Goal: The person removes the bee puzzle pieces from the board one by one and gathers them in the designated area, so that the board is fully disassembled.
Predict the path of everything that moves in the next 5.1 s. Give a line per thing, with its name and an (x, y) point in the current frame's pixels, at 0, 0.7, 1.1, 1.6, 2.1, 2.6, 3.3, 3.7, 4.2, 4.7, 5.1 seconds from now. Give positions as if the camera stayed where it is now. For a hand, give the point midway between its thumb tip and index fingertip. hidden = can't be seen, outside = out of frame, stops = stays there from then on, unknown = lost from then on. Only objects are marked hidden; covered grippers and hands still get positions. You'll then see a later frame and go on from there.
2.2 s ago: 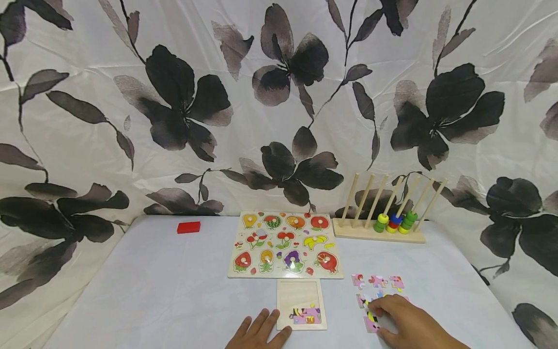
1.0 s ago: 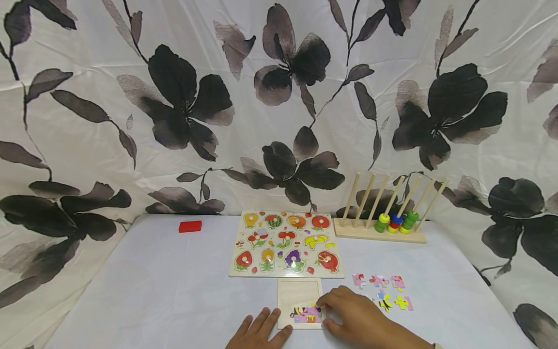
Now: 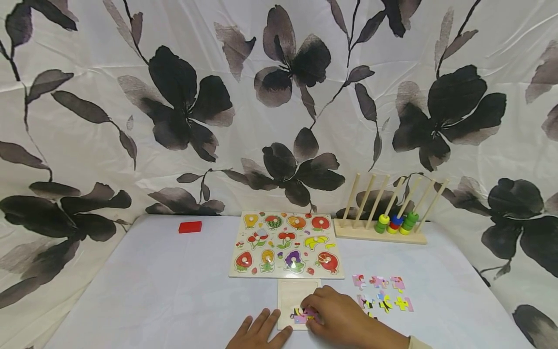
pink jigsaw piece with bee stripes: (299, 316) (299, 316) (299, 316) (300, 316) (299, 316) (298, 316) (301, 316) (314, 312) (332, 308) (352, 305) (364, 305)
right hand: (296, 315) (297, 316) (297, 316) (297, 316) (296, 316) (296, 317) (300, 313) (312, 309) (329, 305) (348, 303) (359, 303)

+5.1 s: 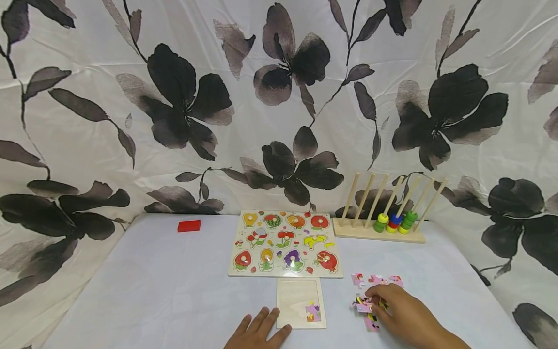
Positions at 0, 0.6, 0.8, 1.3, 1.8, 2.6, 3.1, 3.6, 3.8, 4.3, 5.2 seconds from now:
pink jigsaw piece with bee stripes: (363, 304) (379, 310) (385, 312) (391, 320) stops
right hand: (358, 302) (376, 306) (381, 309) (384, 316) (384, 320) (379, 315) (355, 310) (331, 310) (324, 310) (310, 311) (302, 313)

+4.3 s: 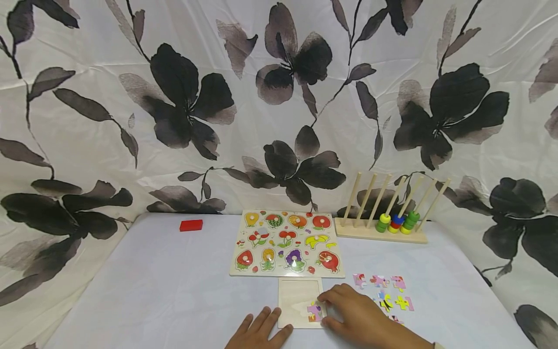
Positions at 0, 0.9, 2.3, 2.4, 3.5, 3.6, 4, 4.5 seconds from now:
pink jigsaw corner piece with orange patch: (315, 312) (315, 313) (328, 308) (334, 306) (383, 303) (386, 303) (398, 309) (409, 319)
right hand: (311, 310) (304, 312) (320, 307) (324, 306) (373, 303) (375, 304) (386, 309) (400, 321)

